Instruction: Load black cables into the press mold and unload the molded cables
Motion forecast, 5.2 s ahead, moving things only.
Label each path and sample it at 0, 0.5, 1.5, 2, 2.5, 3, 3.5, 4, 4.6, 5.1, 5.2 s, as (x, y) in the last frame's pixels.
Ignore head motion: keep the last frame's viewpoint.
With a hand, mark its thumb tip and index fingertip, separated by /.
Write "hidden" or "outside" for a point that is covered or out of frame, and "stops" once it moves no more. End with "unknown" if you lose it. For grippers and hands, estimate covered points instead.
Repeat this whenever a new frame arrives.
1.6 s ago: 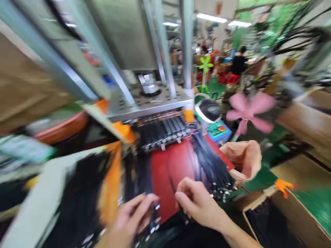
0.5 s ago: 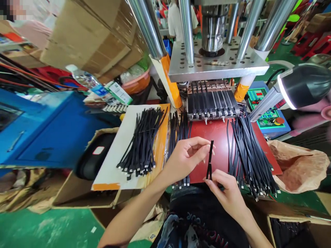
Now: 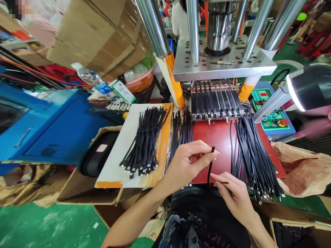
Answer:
flat black cable: (223, 184) (215, 170) (223, 103) (225, 103) (223, 106) (228, 101) stops
flat black cable: (210, 169) (214, 169) (221, 101) (221, 102) (219, 105) (223, 101) stops
flat black cable: (232, 147) (232, 147) (232, 147) (231, 147) (230, 147) (229, 146) (220, 156) (225, 165) (233, 175) (223, 169) (219, 159)
flat black cable: hidden hidden hidden hidden hidden (184, 150) (186, 152) (221, 158) (217, 172) (212, 167) (212, 157)
left hand: (218, 155)/(219, 160) (224, 149)/(222, 156) (218, 123)/(223, 111) (227, 122)/(224, 106) (220, 88)/(220, 87) (183, 148)/(180, 155) (193, 152)/(192, 162) (222, 192)/(216, 203) (231, 160)/(231, 163) (241, 146)/(230, 152) (239, 129)/(229, 135)
right hand: (217, 183)/(209, 179) (210, 165)/(214, 176) (218, 94)/(222, 99) (230, 103)/(222, 101) (224, 85)/(220, 86) (234, 158)/(233, 160) (218, 171)/(219, 179) (222, 172)/(223, 183) (229, 177)/(222, 173) (217, 159)/(218, 167) (214, 165)/(219, 173)

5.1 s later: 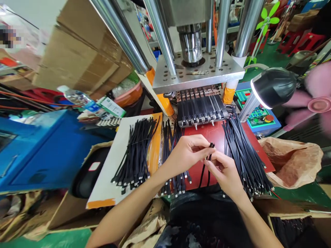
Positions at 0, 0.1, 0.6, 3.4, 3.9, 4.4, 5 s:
flat black cable: (209, 172) (206, 163) (218, 108) (220, 107) hidden hidden hidden
flat black cable: (203, 171) (203, 162) (213, 109) (215, 107) hidden hidden hidden
left hand: (219, 149)/(212, 155) (217, 132)/(210, 139) (207, 98)/(207, 97) (180, 186)/(182, 192) (180, 188)/(182, 193) (201, 210)/(209, 205) (215, 172)/(221, 172)
right hand: (204, 163)/(206, 171) (201, 169)/(207, 177) (214, 100)/(224, 106) unknown

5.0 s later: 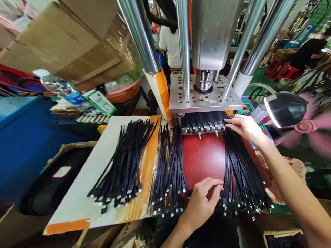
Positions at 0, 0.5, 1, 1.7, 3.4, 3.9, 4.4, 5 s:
left hand: (220, 187)/(226, 187) (221, 190)/(227, 191) (223, 192)/(228, 193) (241, 217)/(235, 187) (234, 211)/(232, 185) (227, 209)/(235, 186) (229, 204)/(233, 185) (229, 201)/(232, 183)
right hand: (227, 125)/(224, 121) (230, 130)/(228, 118) (257, 156)/(253, 153) (209, 165)/(203, 157) (290, 168)/(289, 171) (259, 156)/(254, 159) (261, 158)/(257, 160) (262, 159)/(258, 160)

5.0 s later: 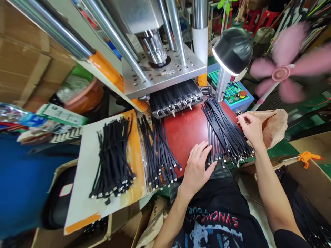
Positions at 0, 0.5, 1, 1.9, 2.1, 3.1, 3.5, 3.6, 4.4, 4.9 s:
bunch of molded black cables: (175, 96) (175, 96) (175, 96) (175, 96) (172, 95) (197, 153) (217, 159) (216, 159) (117, 151) (118, 156)
black plastic sprue: hidden hidden hidden hidden hidden (199, 143) (279, 98) (287, 93) hidden hidden
left hand: (214, 161)/(213, 146) (212, 161)/(215, 152) (217, 165)/(215, 153) (226, 172)/(218, 150) (227, 174)/(217, 151) (177, 203)/(203, 154) (230, 183)/(230, 198) (228, 186)/(230, 201) (82, 204)/(104, 182) (156, 213)/(161, 191)
right hand: (239, 117)/(236, 120) (239, 117)/(236, 119) (239, 117)/(237, 119) (185, 102)/(182, 95) (172, 79)/(171, 77) (211, 139)/(211, 146) (263, 108)/(253, 111) (278, 109)/(271, 111) (74, 152)/(98, 158) (186, 160)/(187, 162)

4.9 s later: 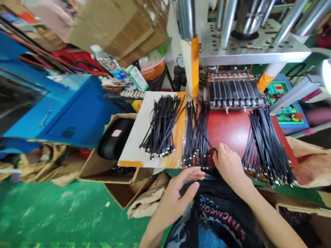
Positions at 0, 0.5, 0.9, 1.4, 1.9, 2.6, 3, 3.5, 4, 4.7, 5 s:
flat black cable: (208, 141) (219, 149) (222, 162) (236, 161) (239, 157) (227, 153) (230, 152) (221, 150) (217, 96) (213, 88) (212, 91)
flat black cable: hidden hidden hidden (246, 166) (232, 182) (237, 162) (231, 158) (227, 152) (222, 96) (218, 89) (217, 91)
left hand: (196, 184)/(199, 169) (224, 180)/(223, 171) (230, 175)/(234, 183) (241, 172)/(245, 176) (244, 168)/(252, 175) (227, 178)/(229, 193) (236, 138)/(237, 144) (236, 130)/(236, 138) (214, 78)/(215, 80) (217, 113)/(220, 101) (218, 114)/(220, 99)
right hand: (219, 154)/(219, 156) (228, 168)/(228, 168) (251, 177)/(245, 187) (256, 179)/(250, 192) (235, 203)/(238, 219) (232, 160)/(226, 167) (228, 160)/(223, 165) (222, 144)/(225, 153) (217, 96)/(228, 105) (213, 86)/(222, 92) (227, 92)/(220, 89)

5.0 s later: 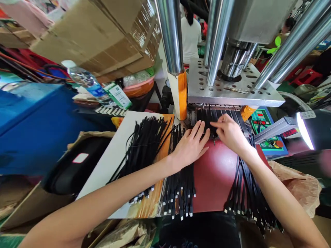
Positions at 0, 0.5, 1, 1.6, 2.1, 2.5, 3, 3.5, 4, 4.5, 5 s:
flat black cable: hidden hidden (185, 167) (212, 182) (220, 183) (216, 201) (211, 157) (210, 122) (210, 118) (208, 122) (211, 121)
flat black cable: hidden hidden (240, 173) (220, 178) (225, 197) (223, 201) (213, 158) (215, 121) (215, 118) (213, 122) (216, 121)
left hand: (207, 145)/(209, 129) (206, 110)/(204, 105) (186, 167)/(184, 172) (225, 207)/(220, 222) (225, 203)/(221, 186) (229, 184)/(229, 193) (214, 123)/(212, 128) (210, 138)/(216, 130) (218, 144)/(219, 130) (215, 118)/(214, 109) (192, 156)/(188, 159)
right hand: (216, 123)/(209, 119) (210, 106)/(206, 103) (238, 183)/(244, 187) (216, 222)/(225, 234) (215, 204)/(218, 216) (221, 195)/(213, 198) (212, 186)/(223, 198) (211, 115)/(219, 122) (215, 114)/(217, 115) (220, 112)/(215, 109) (242, 167)/(245, 167)

